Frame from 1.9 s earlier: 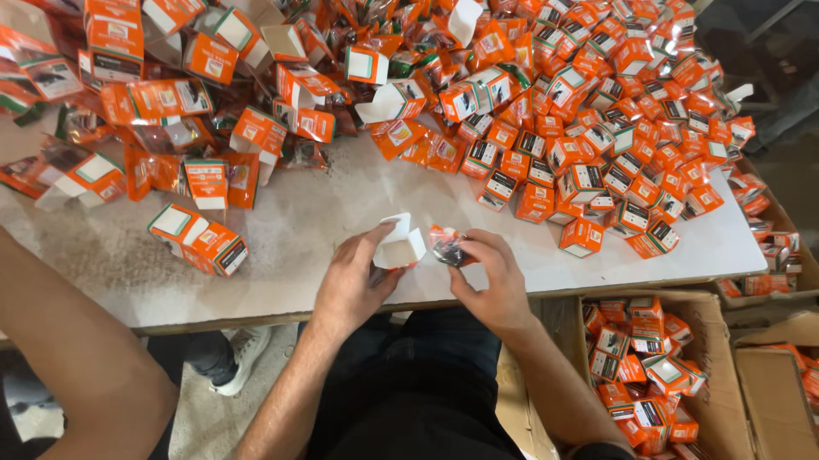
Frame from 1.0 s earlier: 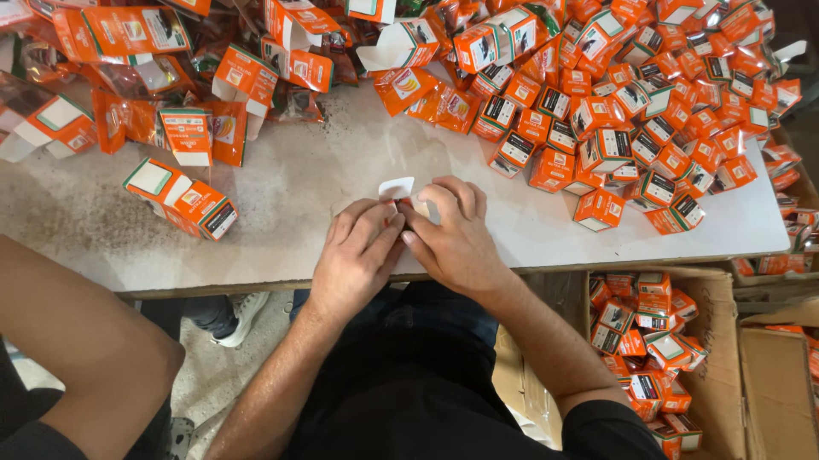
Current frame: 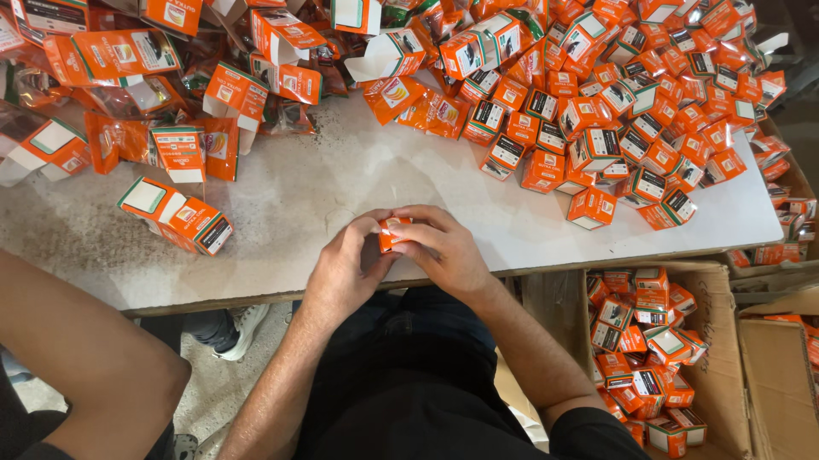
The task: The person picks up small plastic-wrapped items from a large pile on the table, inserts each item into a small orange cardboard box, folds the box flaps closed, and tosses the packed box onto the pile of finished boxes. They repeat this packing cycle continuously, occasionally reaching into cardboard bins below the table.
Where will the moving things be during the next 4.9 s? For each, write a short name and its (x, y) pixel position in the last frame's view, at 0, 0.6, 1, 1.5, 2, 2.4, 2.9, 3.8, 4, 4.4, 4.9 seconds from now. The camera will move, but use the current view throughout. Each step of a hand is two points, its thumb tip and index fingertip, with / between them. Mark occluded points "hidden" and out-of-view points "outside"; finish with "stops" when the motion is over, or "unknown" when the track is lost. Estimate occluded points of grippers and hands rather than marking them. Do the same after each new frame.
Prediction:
small orange cardboard box: (394, 234) (524, 142) (547, 97) stops
small orange cardboard box: (201, 225) (189, 227) (288, 214) (196, 13) (390, 167) (348, 212) (382, 256) (381, 242) (373, 243) (370, 243) (371, 236)
small orange cardboard box: (152, 202) (147, 204) (307, 179) outside (413, 141) (456, 53) (379, 167) stops
small orange cardboard box: (180, 152) (180, 152) (250, 172) (225, 179) (206, 184) stops
item in orange plastic wrapper: (436, 114) (436, 114) (426, 102) (405, 229) (461, 169) hidden hidden (430, 255) (380, 251) (373, 253) (378, 240)
left hand: (394, 255)/(378, 226) (233, 231)/(179, 202) (299, 219)/(272, 183) outside (404, 184)/(373, 133) (365, 224)/(328, 197) (368, 287)/(375, 244) (381, 266)/(371, 226) (382, 272)/(374, 220) (380, 270)/(377, 233) (376, 266)/(365, 240)
right hand: (396, 248)/(389, 228) (519, 168)/(543, 143) (402, 142)/(409, 88) (414, 233)/(402, 212) (439, 154)/(439, 139) (448, 90)/(503, 29) (402, 253)/(400, 238) (441, 264)/(453, 246) (408, 262)/(398, 251) (397, 240)/(385, 218) (380, 260)/(376, 229)

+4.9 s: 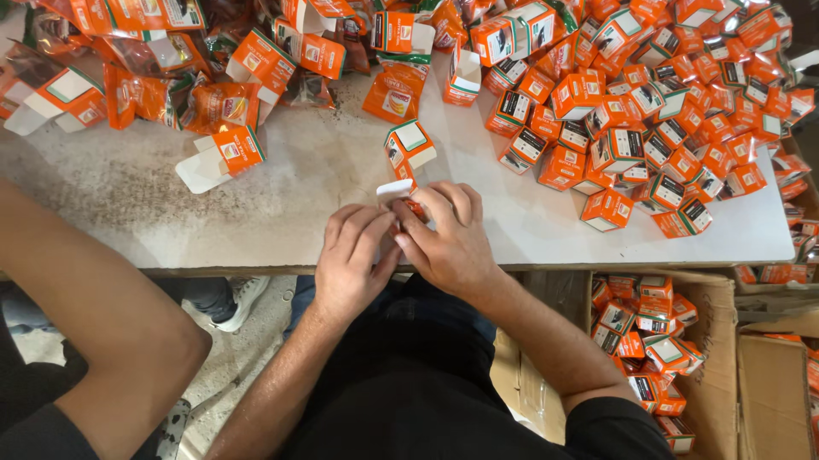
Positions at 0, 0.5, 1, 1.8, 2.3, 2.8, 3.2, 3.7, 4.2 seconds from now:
small orange cardboard box: (399, 211) (403, 213) (407, 212) (405, 219) (501, 159) stops
small orange cardboard box: (409, 146) (409, 146) (409, 146) (409, 146) (409, 146) (409, 146) (424, 142) (434, 159) (409, 221)
item in orange plastic wrapper: (393, 93) (393, 93) (393, 93) (393, 93) (393, 93) (443, 177) (453, 203) (464, 235) (439, 243)
left hand: (396, 244)/(390, 216) (399, 243)/(401, 219) (399, 242)/(402, 220) (396, 245)/(394, 222) (358, 164)/(380, 126) (416, 192)/(423, 189) (404, 181)/(440, 155) (414, 161)/(420, 144) (391, 278)/(420, 234)
right hand: (402, 238)/(401, 207) (413, 242)/(407, 215) (417, 219)/(408, 186) (406, 236)/(402, 215) (503, 191)/(508, 157) (422, 243)/(456, 196) (440, 227)/(440, 221) (449, 231)/(457, 197) (416, 252)/(419, 221)

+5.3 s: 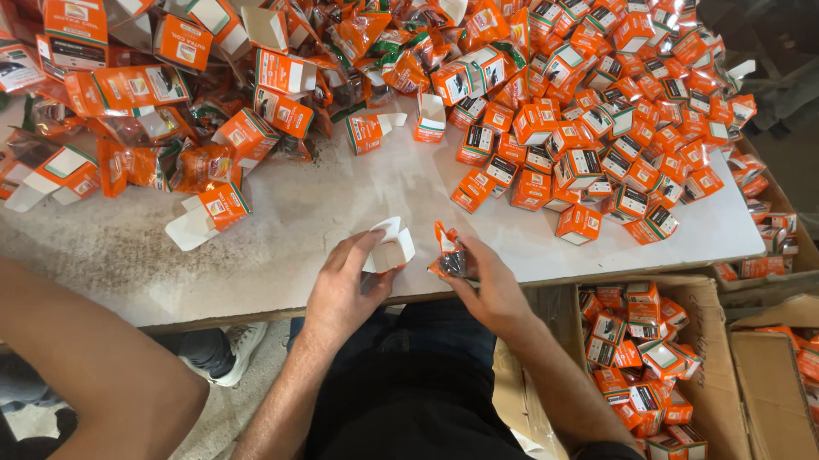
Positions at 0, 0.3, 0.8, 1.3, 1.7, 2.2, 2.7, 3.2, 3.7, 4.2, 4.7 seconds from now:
small orange cardboard box: (388, 247) (379, 245) (385, 248) (391, 247) (387, 245) (389, 256) (391, 254) (537, 119) hidden hidden hidden
small orange cardboard box: (366, 133) (366, 133) (366, 133) (366, 133) (366, 133) (366, 133) (366, 133) (371, 125) (315, 235) (326, 243) (389, 249)
item in orange plastic wrapper: (449, 253) (385, 240) (386, 258) hidden hidden hidden hidden hidden hidden hidden hidden
item in orange plastic wrapper: hidden hidden hidden hidden hidden hidden hidden hidden hidden (433, 239) (441, 262)
left hand: (389, 270)/(378, 232) (385, 281)/(370, 223) (389, 285)/(378, 242) (392, 277)/(391, 250) (393, 276)/(384, 261) (388, 276)/(370, 255) (383, 282)/(382, 271) (379, 156)/(390, 115) (340, 261)/(317, 232) (342, 264)/(323, 230) (390, 276)/(367, 238)
right hand: (444, 277)/(461, 229) (421, 277)/(399, 247) (388, 273)/(392, 241) (402, 260)/(394, 236) (395, 264)/(390, 248) (394, 269)/(387, 250) (406, 280)/(390, 262) (521, 172)/(520, 149) (324, 111)/(318, 48) (416, 259)/(429, 241) (447, 243)/(441, 248)

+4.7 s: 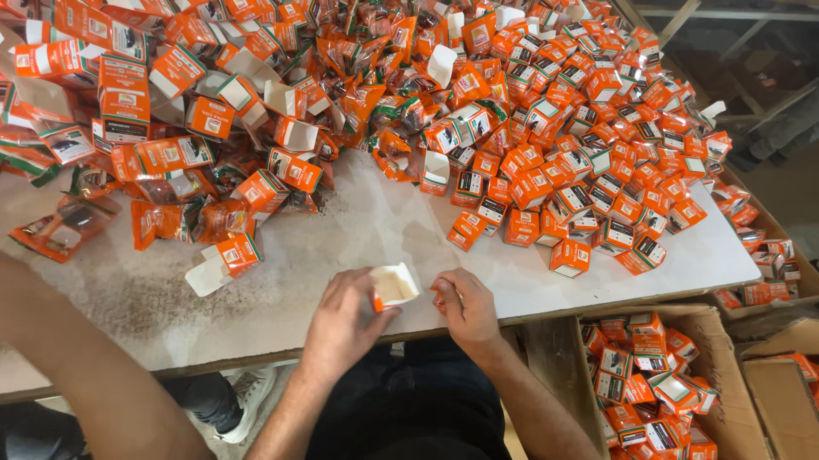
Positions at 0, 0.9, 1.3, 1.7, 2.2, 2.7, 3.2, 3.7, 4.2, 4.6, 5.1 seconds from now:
small orange cardboard box: (392, 287) (402, 319) (403, 320) (392, 308) (385, 295) (380, 288) (388, 292) (391, 292) (389, 290) (392, 300) (390, 298)
item in orange plastic wrapper: (440, 298) (428, 301) (431, 298) (421, 281) (420, 298) (383, 284) (389, 297) (395, 300) hidden hidden hidden
left hand: (393, 311)/(369, 277) (382, 347)/(387, 317) (371, 347)/(382, 321) (365, 334)/(374, 312) (389, 316)/(377, 286) (391, 319)/(377, 271) (393, 322)/(378, 281) (392, 318)/(385, 292) (390, 315)/(380, 299) (394, 317)/(376, 304) (395, 318)/(375, 296)
right hand: (445, 279)/(439, 284) (405, 306)/(414, 293) (411, 326)/(411, 288) (402, 292)/(397, 274) (420, 311)/(407, 273) (408, 319)/(391, 303) (395, 313)/(395, 289) (396, 312)/(399, 283) (402, 312)/(392, 288) (399, 310)/(398, 281) (397, 310)/(392, 296)

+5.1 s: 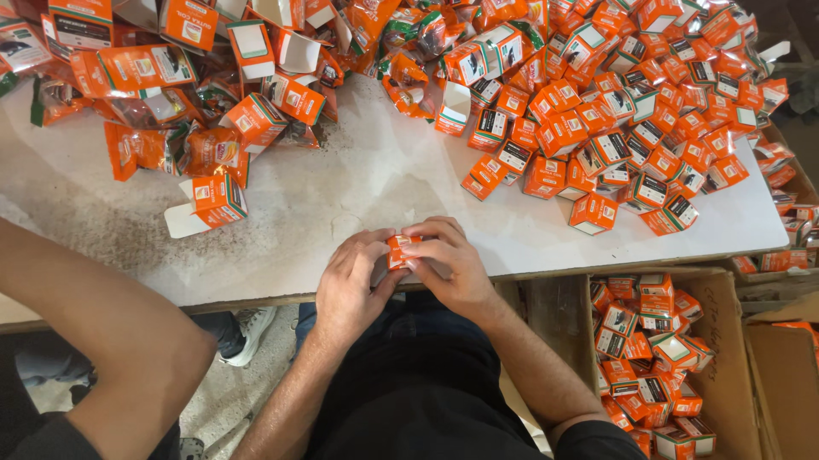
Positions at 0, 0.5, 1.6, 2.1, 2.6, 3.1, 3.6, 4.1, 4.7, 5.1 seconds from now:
small orange cardboard box: (403, 250) (404, 248) (405, 253) (405, 250) (406, 260) (405, 261) (459, 236) (531, 188) stops
small orange cardboard box: (218, 201) (218, 201) (218, 201) (218, 201) (218, 201) (218, 201) (218, 201) (218, 201) (271, 205) (403, 239)
item in orange plastic wrapper: (407, 87) (407, 87) (407, 87) (407, 87) (407, 87) (407, 87) (407, 87) (420, 153) (429, 201) (436, 240)
left hand: (406, 271)/(387, 247) (404, 269)/(393, 250) (400, 278)/(401, 254) (398, 280)/(404, 265) (404, 280)/(399, 246) (404, 281)/(396, 255) (405, 256)/(405, 225) (419, 154)/(420, 134) (287, 226)/(271, 206) (390, 282)/(402, 259)
right hand: (410, 263)/(405, 249) (417, 266)/(412, 243) (412, 274)/(412, 250) (416, 272)/(413, 258) (418, 269)/(417, 261) (418, 273)/(414, 264) (463, 258)/(460, 243) (480, 218)/(487, 195) (397, 268)/(382, 251) (419, 236)/(422, 215)

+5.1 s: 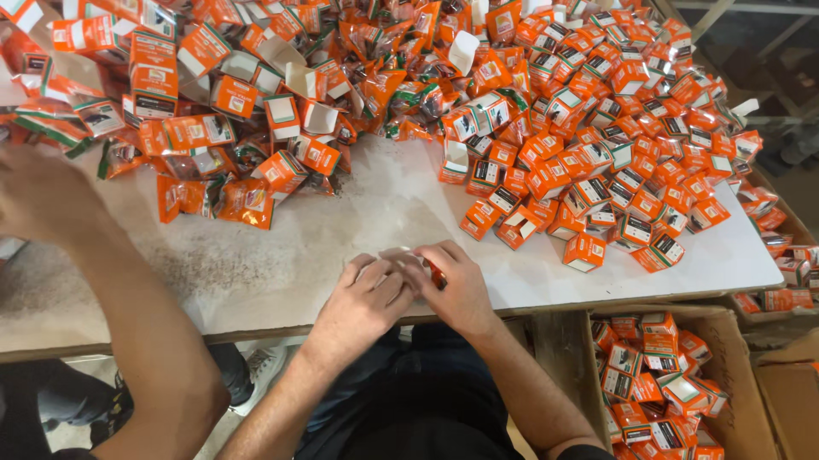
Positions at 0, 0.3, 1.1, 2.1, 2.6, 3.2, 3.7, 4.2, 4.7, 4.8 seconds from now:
small orange cardboard box: (399, 262) (403, 274) (392, 268) (408, 268) (405, 276) (403, 273) (479, 235) (524, 202) stops
item in orange plastic wrapper: (435, 273) (438, 274) (397, 267) (411, 271) hidden hidden hidden hidden hidden hidden
small orange cardboard box: (317, 155) (317, 155) (317, 155) (317, 155) (317, 155) (317, 155) (317, 155) (333, 161) (348, 167) (355, 185)
small orange cardboard box: (279, 172) (279, 172) (279, 172) (279, 172) (279, 172) (279, 172) (279, 172) (279, 172) (255, 190) (256, 189)
small orange cardboard box: (283, 115) (283, 115) (283, 115) (283, 115) (283, 115) (283, 115) (283, 115) (283, 115) (312, 132) (316, 139)
left hand: (391, 308)/(402, 287) (399, 307)/(395, 289) (398, 300)/(394, 249) (402, 295)/(402, 277) (400, 297)/(390, 286) (400, 296)/(393, 278) (395, 302)/(393, 280) (354, 164)/(344, 136) (322, 162)/(326, 147) (330, 177)/(333, 162)
right hand: (418, 268)/(421, 249) (423, 262)/(425, 256) (404, 295)/(401, 266) (414, 290)/(426, 256) (415, 288)/(417, 257) (406, 291)/(401, 275) (472, 255)/(478, 243) (496, 240)/(506, 215) (411, 261)/(409, 240) (409, 223)/(403, 197)

